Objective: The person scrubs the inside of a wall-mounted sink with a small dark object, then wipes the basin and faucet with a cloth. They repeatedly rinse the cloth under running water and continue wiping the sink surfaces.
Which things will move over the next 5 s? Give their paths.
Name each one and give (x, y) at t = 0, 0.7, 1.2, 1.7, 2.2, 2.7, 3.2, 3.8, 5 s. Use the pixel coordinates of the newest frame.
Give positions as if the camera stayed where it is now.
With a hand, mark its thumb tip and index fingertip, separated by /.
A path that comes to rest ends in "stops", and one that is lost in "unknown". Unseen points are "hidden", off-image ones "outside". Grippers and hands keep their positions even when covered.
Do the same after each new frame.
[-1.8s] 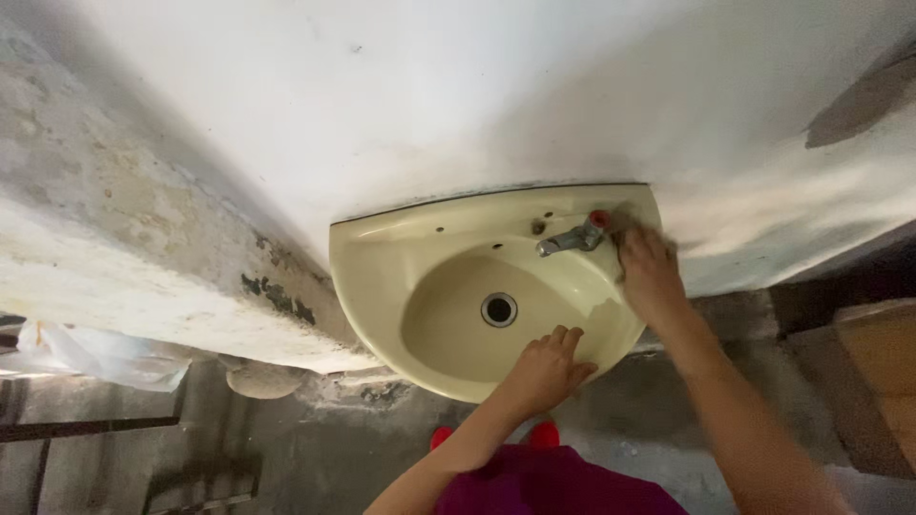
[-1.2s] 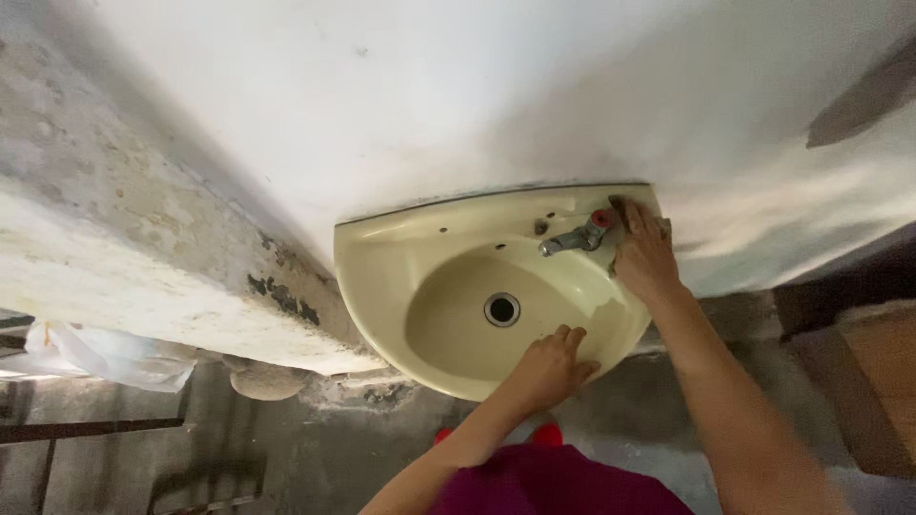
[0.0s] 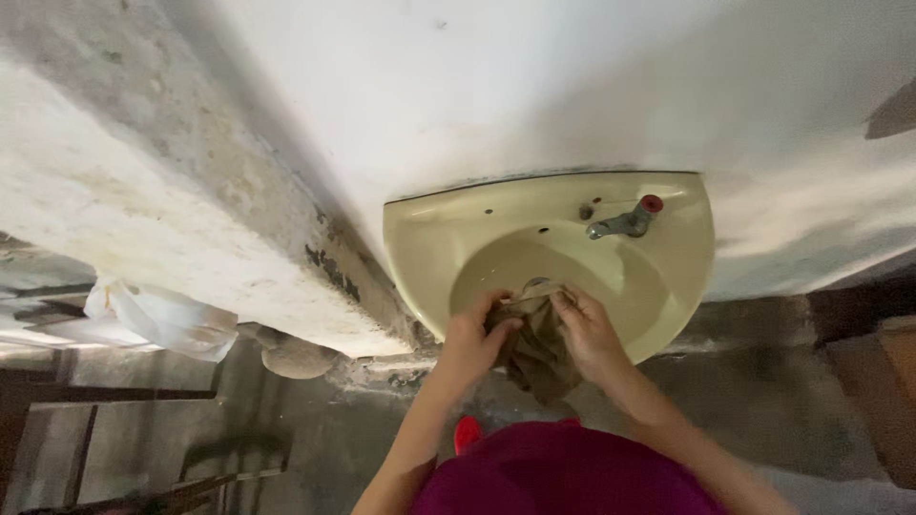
olive green cloth: (538, 343) (520, 331) (476, 242) (460, 237) (446, 283) (487, 333) (541, 344) (706, 293) (746, 309)
left hand: (518, 322)/(511, 294) (452, 281)/(453, 275) (437, 299)/(427, 272) (403, 298)/(392, 270) (391, 298)/(378, 271) (416, 308)/(404, 284) (469, 329)/(470, 303) (580, 360)/(574, 299) (579, 309)/(583, 300)
right hand: (558, 293)/(540, 289) (566, 309)/(556, 312) (482, 224)/(486, 197) (385, 247)/(385, 221) (396, 303)/(382, 290) (468, 378)/(453, 351) (493, 381)/(477, 364) (751, 296)/(731, 277) (771, 291)/(764, 288)

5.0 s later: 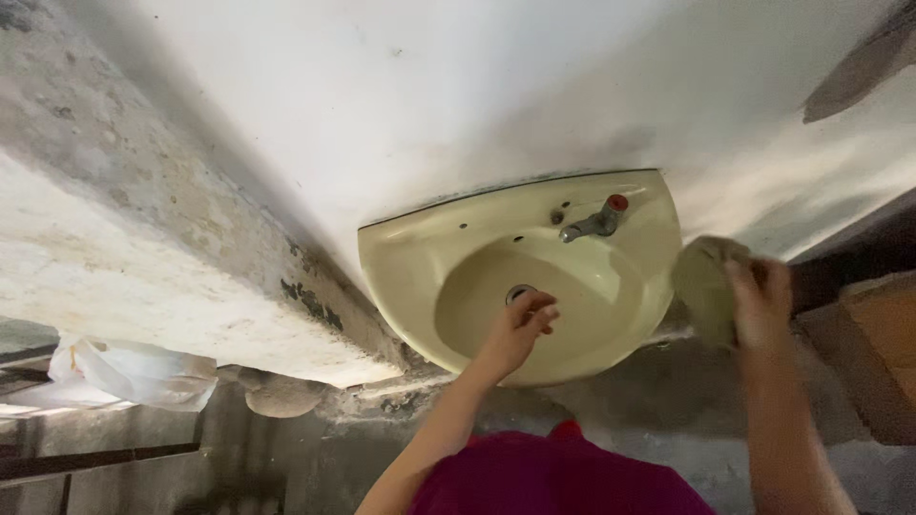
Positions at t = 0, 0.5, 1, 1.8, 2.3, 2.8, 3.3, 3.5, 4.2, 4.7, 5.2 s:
olive green cloth: (708, 286) (619, 315) (594, 285) (543, 274) (489, 357) (502, 233) (425, 272) (451, 355) (497, 360) (650, 188) (641, 243)
left hand: (553, 309)/(556, 300) (507, 326)/(507, 313) (490, 323)/(488, 309) (465, 319)/(461, 300) (458, 325)/(457, 307) (436, 316)/(429, 296) (425, 304)/(421, 284) (427, 302)/(424, 283) (461, 313)/(458, 294) (547, 320)/(545, 300) (585, 306)/(580, 286)
right hand: (727, 266)/(722, 264) (594, 346)/(601, 329) (575, 324)/(554, 299) (549, 290)/(536, 252) (463, 343)/(455, 341) (508, 235)/(517, 212) (414, 307)/(411, 299) (417, 322)/(416, 309) (467, 345)/(470, 344) (630, 210)/(627, 207) (640, 264)/(638, 245)

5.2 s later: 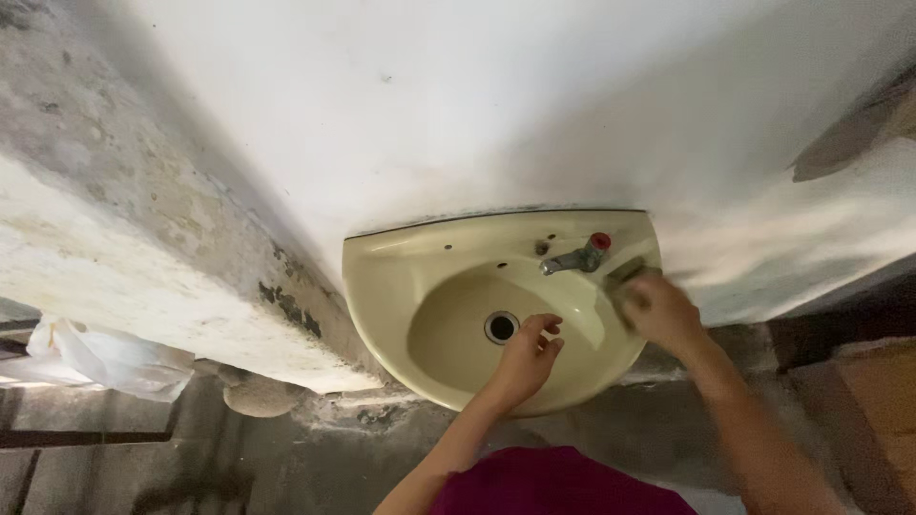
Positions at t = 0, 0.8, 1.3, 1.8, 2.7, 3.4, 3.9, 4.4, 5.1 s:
olive green cloth: (630, 283) (628, 285) (610, 274) (614, 276) (593, 309) (619, 304) (640, 315) (602, 372) (514, 407)
left hand: (560, 342)/(559, 321) (583, 338)/(579, 315) (584, 332)/(579, 311) (580, 333)/(574, 312) (575, 336)/(567, 310) (573, 345)/(566, 319) (559, 361)/(554, 336) (508, 387)/(509, 361) (476, 405)/(480, 379)
right hand: (626, 304)/(627, 285) (644, 287)/(635, 266) (608, 313)/(598, 297) (594, 306)/(579, 276) (604, 335)/(597, 317) (636, 320)/(635, 304) (645, 338)/(655, 320) (596, 387)/(612, 373) (488, 415)/(528, 407)

